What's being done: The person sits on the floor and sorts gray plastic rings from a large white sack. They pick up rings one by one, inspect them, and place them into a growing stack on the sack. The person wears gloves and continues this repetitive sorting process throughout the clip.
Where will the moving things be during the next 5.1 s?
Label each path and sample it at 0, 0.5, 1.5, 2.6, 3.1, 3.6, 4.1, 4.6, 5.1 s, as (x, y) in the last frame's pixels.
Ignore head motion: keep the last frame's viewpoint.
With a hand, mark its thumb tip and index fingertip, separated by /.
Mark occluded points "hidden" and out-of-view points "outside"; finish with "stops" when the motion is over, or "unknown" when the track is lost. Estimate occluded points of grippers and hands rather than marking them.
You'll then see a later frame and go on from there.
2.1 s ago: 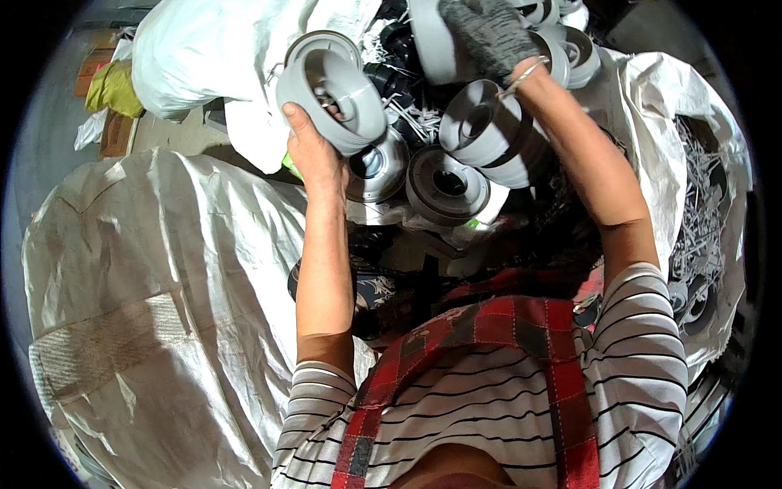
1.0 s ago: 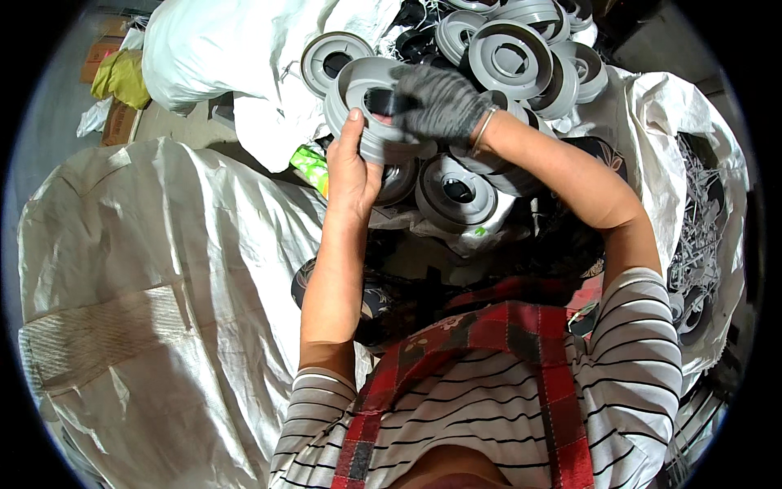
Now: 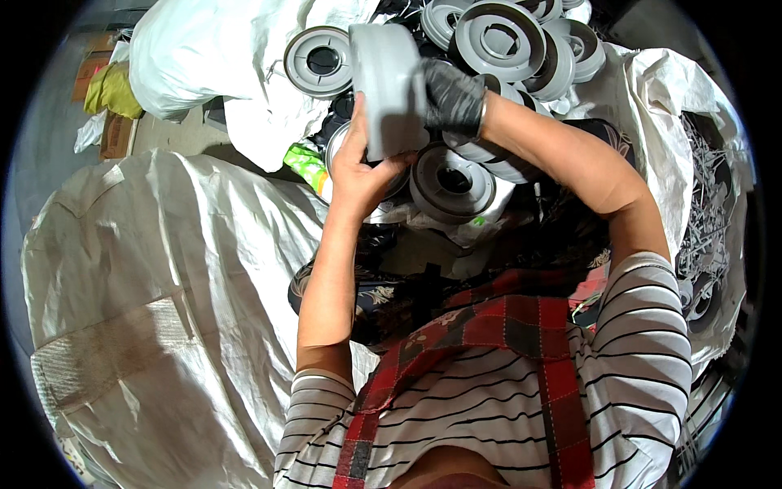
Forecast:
gray plastic ring: (387, 90) (397, 94) (374, 160) stops
gray plastic ring: (499, 43) (499, 43) (323, 103) (378, 100) (394, 79) (322, 87) stops
gray plastic ring: (452, 183) (452, 183) (452, 183) (452, 183) (452, 183) (454, 190) (415, 139) (357, 108) (384, 99)
black threaded cap: hidden hidden hidden (394, 100) (352, 92) (316, 87) (327, 96) hidden hidden
left hand: (405, 153)/(378, 111) (397, 169)/(374, 113) (291, 109)/(307, 97) (360, 112)/(372, 99) (396, 161)/(378, 109) (344, 132)/(324, 95) (336, 117)/(357, 92) (316, 107)/(336, 105) (353, 104)/(369, 89)
right hand: (395, 108)/(384, 98) (395, 102)/(383, 86) (405, 89)/(397, 78) (397, 115)/(372, 69) (399, 91)/(381, 81) (433, 172)/(420, 161) (431, 111)/(413, 105) (475, 62)/(474, 59) (399, 109)/(389, 68)

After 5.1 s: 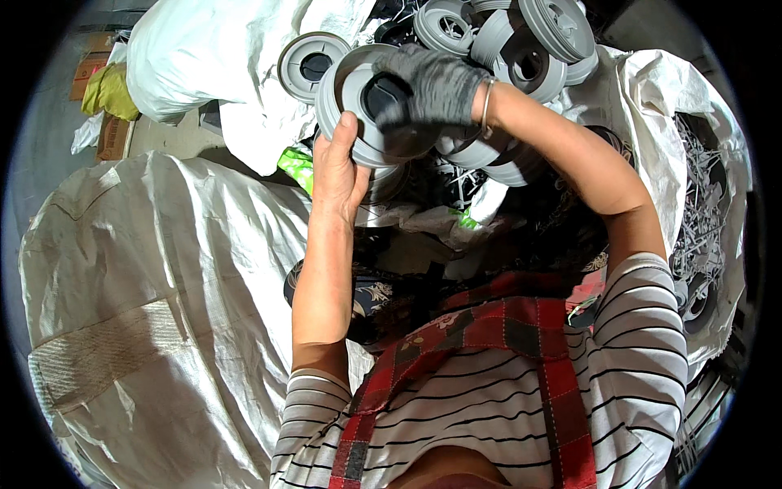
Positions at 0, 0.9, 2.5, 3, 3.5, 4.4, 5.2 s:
gray plastic ring: (373, 105) (398, 81) hidden hidden hidden (390, 85) (390, 85)
gray plastic ring: (470, 138) (470, 138) (381, 106) (387, 103) (416, 77) (436, 173) (436, 172)
gray plastic ring: (513, 163) (513, 163) (513, 163) (513, 163) (513, 163) (513, 163) (404, 71)
gray plastic ring: hidden hidden (503, 140) (503, 140) (503, 140) (503, 140) (439, 74)
black threaded cap: (387, 99) hidden hidden hidden hidden (384, 76) hidden
black threaded cap: hidden hidden (408, 78) (404, 99) (419, 125) (440, 171) hidden
left hand: (342, 110)/(360, 95) (397, 160)/(371, 98) (364, 110)/(381, 104) (362, 109)/(380, 96) (400, 158)/(389, 101) (445, 194)/(440, 165) (395, 85)/(411, 89)
right hand: (389, 115)/(379, 73) (406, 102)/(389, 84) (410, 105)/(394, 49) (402, 118)/(389, 68) (437, 84)/(411, 71) (501, 98)/(498, 91) (442, 78)/(416, 65)

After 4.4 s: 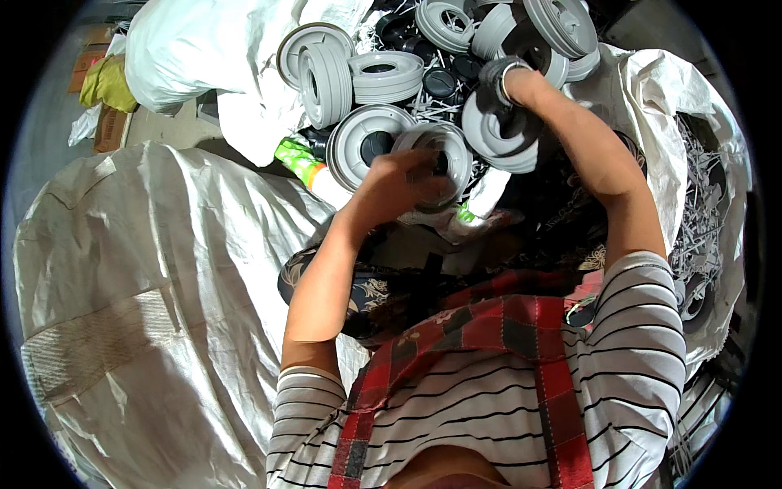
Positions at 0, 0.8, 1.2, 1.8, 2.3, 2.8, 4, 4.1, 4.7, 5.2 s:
gray plastic ring: (506, 144) (398, 61) (400, 58) (400, 51) (354, 75) (319, 80) (369, 90) (364, 87) (340, 63) (309, 69)
gray plastic ring: (500, 122) (434, 65) (440, 63) (440, 57) (417, 40) (467, 147) stops
black threaded cap: hidden hidden hidden hidden hidden (434, 83) (393, 93) (390, 81) (319, 60) hidden
left hand: (442, 186)/(437, 157) (392, 75)/(409, 80) (376, 61)/(402, 59) (403, 85)/(393, 79) (298, 76)/(336, 60) (308, 89)/(318, 86) (349, 97)/(366, 87) (356, 106)/(364, 93) (347, 134)/(330, 86) (312, 71)/(293, 53)
right hand: (500, 93)/(497, 85) (440, 69)/(414, 56) (443, 68)/(419, 54) (452, 64)/(421, 41) (438, 95)/(425, 74) (451, 82)/(460, 78) (391, 103)/(367, 59) (384, 99)/(368, 51) (408, 49)/(393, 43) (444, 24)/(448, 19)

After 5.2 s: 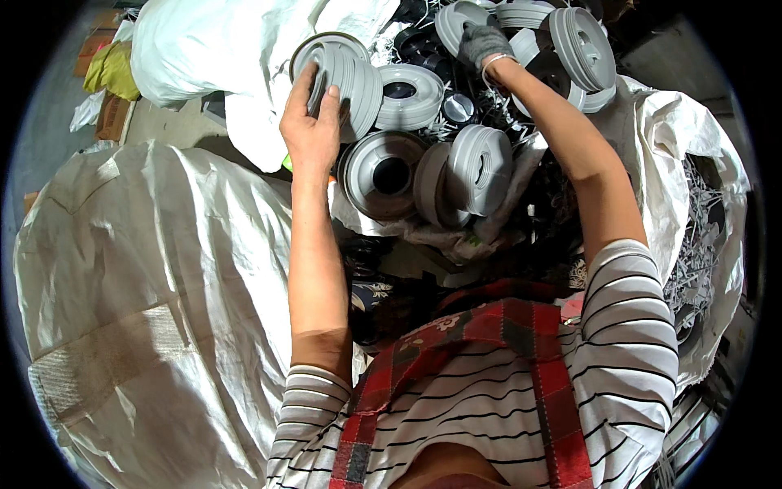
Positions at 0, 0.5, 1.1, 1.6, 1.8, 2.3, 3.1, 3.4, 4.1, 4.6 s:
gray plastic ring: (463, 28) (427, 34) (350, 73) (416, 111) (417, 108) (435, 72) (302, 42) stops
gray plastic ring: hidden hidden hidden hidden hidden hidden outside (413, 36) (364, 44) (399, 48)
black threaded cap: hidden hidden (447, 51) (416, 98) (416, 103) (374, 80) (302, 48) stops
black threaded cap: hidden hidden hidden hidden hidden hidden hidden hidden (417, 5) (416, 49)
left hand: (332, 87)/(313, 65) (418, 57)/(391, 36) (361, 73)/(352, 62) (374, 94)/(394, 92) (380, 96)/(392, 87) (406, 145)/(398, 91) (354, 50)/(339, 34) (357, 47)/(379, 36) (363, 39)/(365, 42) (374, 58)/(391, 59)
right hand: (463, 40)/(468, 35) (436, 82)/(439, 75) (436, 64)/(448, 35) (430, 117)/(405, 58) (431, 123)/(398, 72) (426, 93)/(404, 85) (477, 3)/outside (429, 3)/outside (426, 17)/(433, 3) (426, 73)/(400, 24)

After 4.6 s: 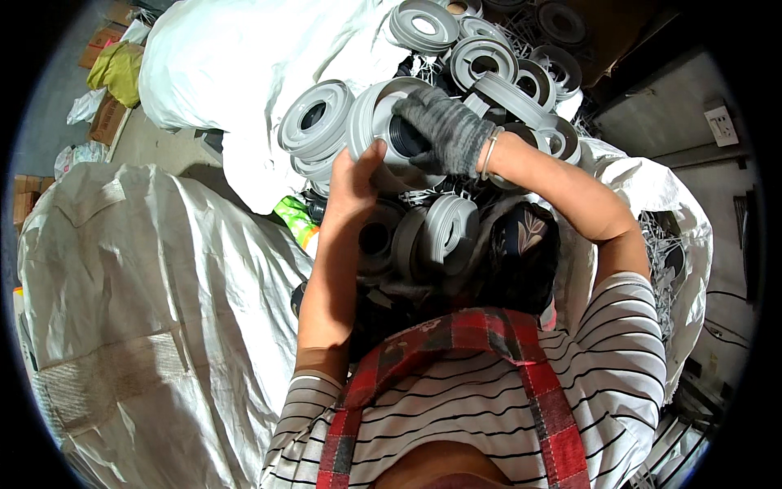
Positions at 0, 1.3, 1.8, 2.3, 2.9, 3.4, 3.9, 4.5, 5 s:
gray plastic ring: (397, 132) (404, 145) (400, 147) (399, 127) (398, 126) (403, 129) (355, 93) (308, 73) (308, 74)
gray plastic ring: (424, 26) (424, 26) (424, 26) (424, 26) (424, 26) (424, 26) (424, 26) (372, 37) (333, 74)
black threaded cap: (411, 132) (412, 149) (409, 148) (414, 122) (415, 119) (418, 125) (371, 95) (312, 64) (309, 66)
left hand: (376, 141)/(389, 140) (392, 152)/(394, 145) (376, 141)/(389, 139) (414, 159)/(395, 132) (420, 167)/(391, 133) (416, 166)/(393, 138) (378, 140)/(337, 90) (341, 68)/(336, 63) (318, 99)/(318, 92)
right hand: (416, 154)/(400, 107) (413, 166)/(397, 128) (415, 164)/(400, 140) (409, 144)/(406, 104) (409, 145)/(421, 107) (412, 149)/(416, 114) (402, 93)/(398, 95) (403, 72)/(398, 66) (405, 95)/(402, 85)

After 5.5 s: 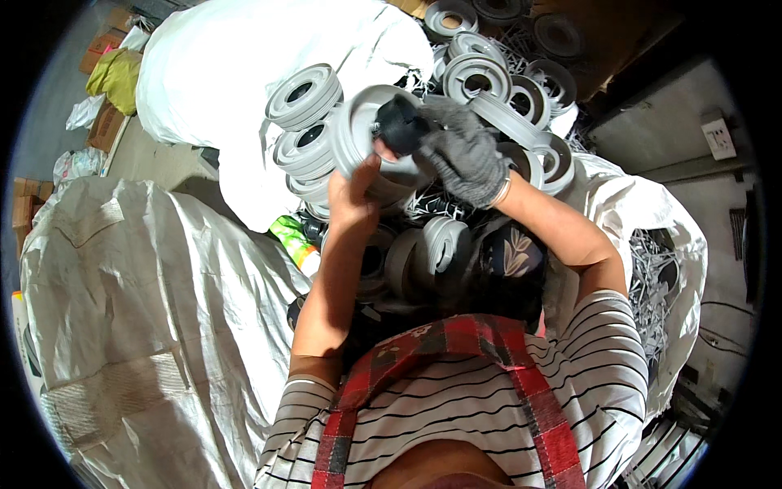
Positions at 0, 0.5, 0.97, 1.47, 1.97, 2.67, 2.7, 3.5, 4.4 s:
gray plastic ring: (381, 141) (444, 171) (409, 170) (380, 155) (331, 161) (325, 141) (329, 140) (404, 184) (399, 175)
black threaded cap: (402, 126) (487, 169) hidden hidden hidden hidden hidden hidden hidden
black threaded cap: hidden hidden hidden hidden hidden (409, 128) (412, 127) (419, 169) (414, 163)
left hand: (375, 157)/(382, 145) (400, 182)/(409, 155) (375, 169)/(384, 150) (345, 159)/(347, 140) (339, 157)/(329, 140) (326, 154)/(329, 141) (330, 153)/(333, 140) (388, 186)/(402, 169) (400, 193)/(398, 173)
right hand: (429, 150)/(430, 138) (478, 193)/(491, 151) unknown

